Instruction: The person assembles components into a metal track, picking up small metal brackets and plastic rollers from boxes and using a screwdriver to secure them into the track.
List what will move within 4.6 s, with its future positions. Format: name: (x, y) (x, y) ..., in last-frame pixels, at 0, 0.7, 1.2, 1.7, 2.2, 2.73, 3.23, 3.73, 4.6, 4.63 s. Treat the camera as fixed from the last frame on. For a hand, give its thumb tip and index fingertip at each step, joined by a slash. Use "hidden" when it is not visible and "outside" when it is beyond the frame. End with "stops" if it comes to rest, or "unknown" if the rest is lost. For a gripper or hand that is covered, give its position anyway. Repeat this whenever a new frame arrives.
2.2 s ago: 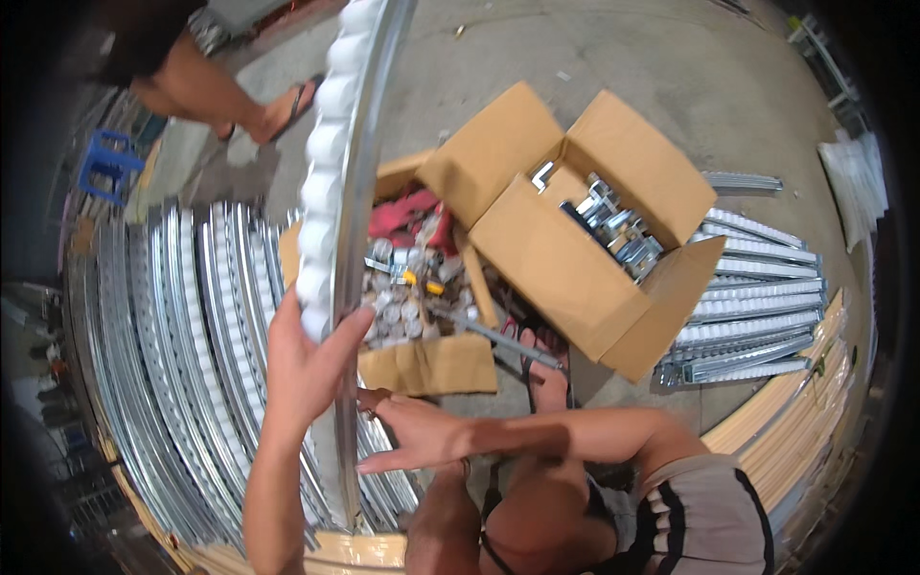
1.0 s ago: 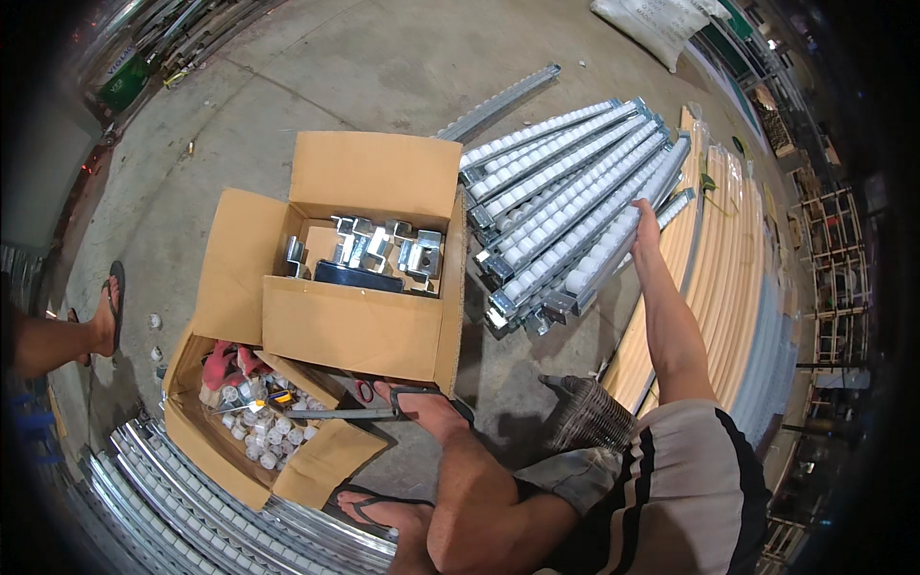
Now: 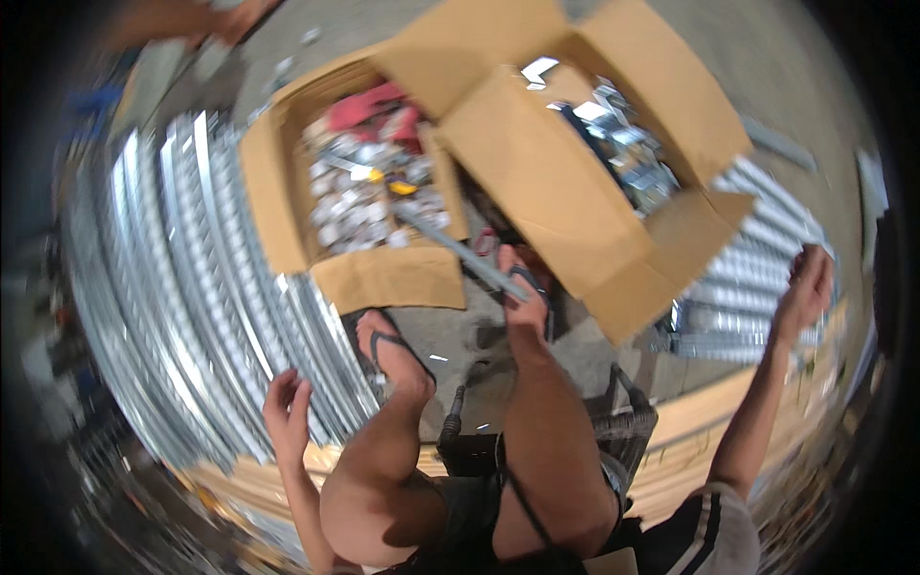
metal track with white rollers: hidden hidden (118, 404) (118, 404) (120, 390) (341, 364) (370, 374) (374, 362) (365, 332) (359, 336)
yellow-handled screwdriver: (375, 175) (375, 175) (375, 175) (375, 175) (375, 175) (375, 175) (375, 175) (375, 175) (359, 203) (350, 205)
left hand: (304, 385)/(294, 373) (319, 341)/(299, 338) (194, 343)/(167, 359) (175, 340)/(173, 369) (199, 357)/(191, 376) (385, 449)/(364, 455) (395, 446)/(377, 450) (397, 433)/(374, 427) (385, 322)/(359, 311) (384, 321)/(358, 311)
right hand: (814, 250)/(803, 244) (420, 239)/(435, 226) (429, 221)/(443, 211) (430, 223)/(441, 215) (424, 229)/(436, 221) (421, 230)/(430, 216) (425, 229)/(432, 218) (412, 202)/(415, 189) (373, 231)/(377, 203) (373, 236)/(373, 207)

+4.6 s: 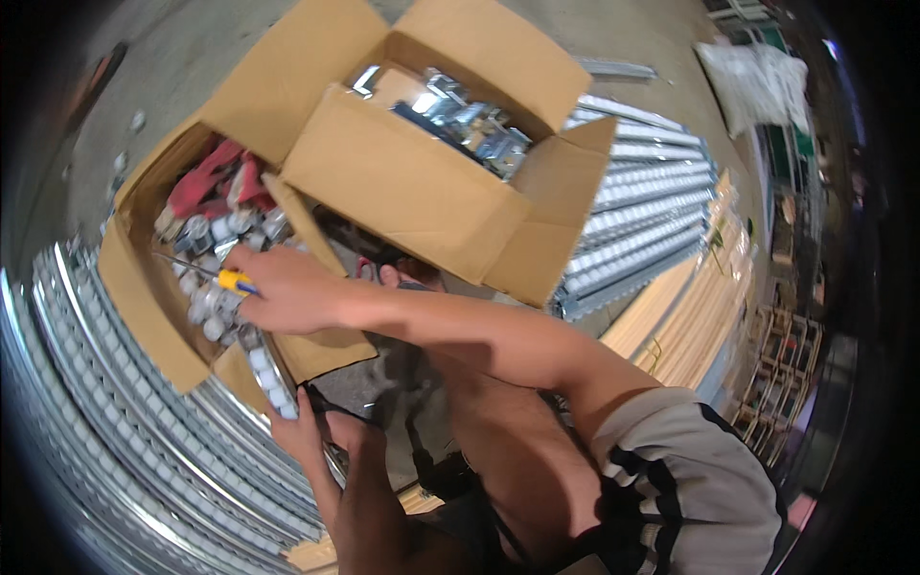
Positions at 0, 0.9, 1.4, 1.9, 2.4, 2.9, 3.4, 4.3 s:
metal track with white rollers: (290, 413) (286, 457) (293, 457) (295, 461) (292, 460) (294, 459) (293, 463) (283, 466)
yellow-handled screwdriver: (224, 277) (279, 339) (272, 343) (356, 327) (293, 301) (254, 307) (257, 277) (259, 343)
left hand: (302, 388)/(273, 388) (322, 381)/(296, 388) (325, 377)/(299, 384) (317, 371)/(297, 382) (319, 374)/(298, 385) (321, 373)/(298, 383) (320, 377)/(296, 387) (291, 362)/(262, 363)
right hand: (258, 302)/(248, 271) (308, 326)/(303, 310) (310, 341)/(285, 316) (381, 332)/(363, 308) (289, 324)/(293, 290) (262, 322)/(277, 291) (249, 302)/(273, 275) (276, 348)/(272, 333)

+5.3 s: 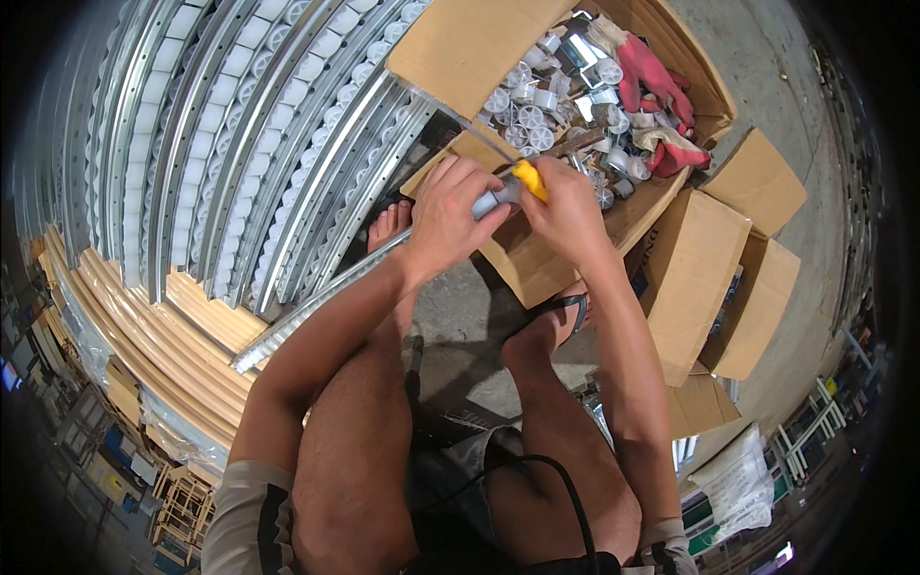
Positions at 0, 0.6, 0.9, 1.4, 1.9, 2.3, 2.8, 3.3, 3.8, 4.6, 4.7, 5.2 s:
yellow-handled screwdriver: (520, 170) (492, 179) (505, 175) (592, 149) (511, 171) (513, 164) (503, 168) (521, 165) (525, 167) (531, 162) stops
right hand: (516, 190)/(525, 174) (514, 196)/(524, 183) (516, 191)/(528, 175) (577, 168)/(586, 162) (505, 190)/(515, 181) (512, 190)/(518, 179) (508, 192)/(518, 179) (522, 189)/(523, 174) (518, 187)/(528, 177) stops

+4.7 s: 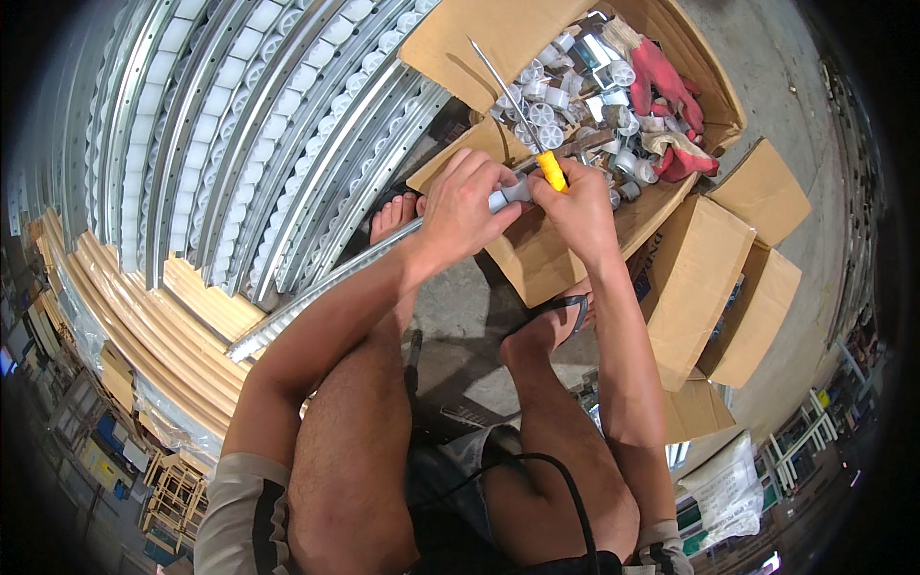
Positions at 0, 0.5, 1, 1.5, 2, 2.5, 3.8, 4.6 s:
metal track with white rollers: (369, 254) (370, 254) (370, 253) (377, 250) (383, 247) (376, 251) (395, 254) (396, 251)
yellow-handled screwdriver: (545, 160) (545, 159) (550, 159) (626, 159) (623, 163) (538, 182) (531, 180) (530, 180)
left hand: (518, 205)/(506, 184) (510, 209)/(504, 187) (507, 209)/(500, 185) (517, 216)/(513, 186) (502, 201)/(507, 181) (500, 192)/(496, 185) (497, 185)/(496, 174) (497, 180)/(492, 171)
right hand: (530, 182)/(537, 180) (529, 180)/(538, 181) (532, 178)/(540, 179) (598, 172)/(594, 160) (599, 170)/(594, 167) (517, 202)/(531, 189) (512, 198)/(529, 196) (512, 199)/(528, 198)

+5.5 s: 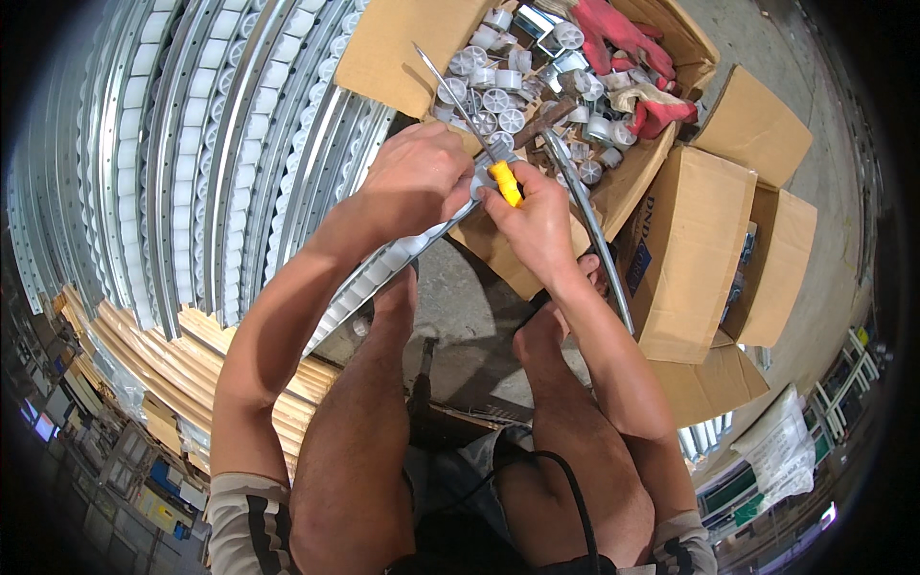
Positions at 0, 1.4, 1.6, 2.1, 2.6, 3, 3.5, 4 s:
left hand: (460, 187)/(459, 175) (461, 186)/(466, 174) (462, 196)/(470, 182) (455, 205)/(473, 187) (465, 197)/(476, 177) (464, 199)/(474, 182) (460, 198)/(465, 181) (455, 201)/(470, 181)

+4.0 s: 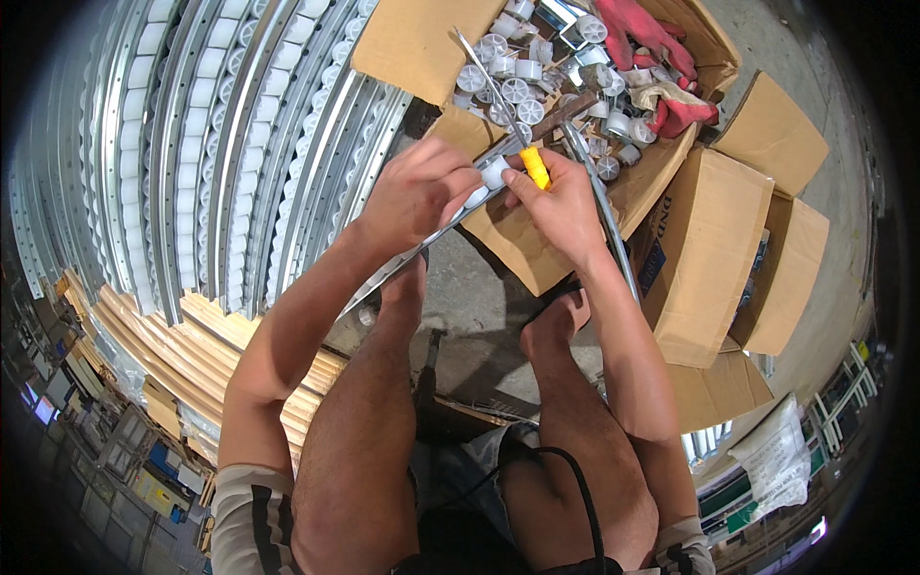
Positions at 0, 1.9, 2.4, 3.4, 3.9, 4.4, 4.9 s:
metal track with white rollers: (388, 269) (468, 194) (466, 200) (382, 263) (381, 263) (207, 271) (226, 119)
yellow-handled screwdriver: (529, 154) (524, 163) (524, 163) (539, 161) (603, 150) (770, 196) (738, 178)
left hand: (470, 191)/(487, 171) (486, 178)/(481, 163) (472, 176)/(470, 164) (332, 314)/(340, 316) (356, 280)/(348, 260) (90, 367)/(96, 335) (203, 293)/(178, 254)
right hand: (506, 175)/(507, 170) (508, 183)/(516, 176) (510, 187)/(517, 179) (510, 176)/(521, 171) (561, 150)/(565, 170) (735, 166)/(723, 173) (707, 155)/(694, 172)

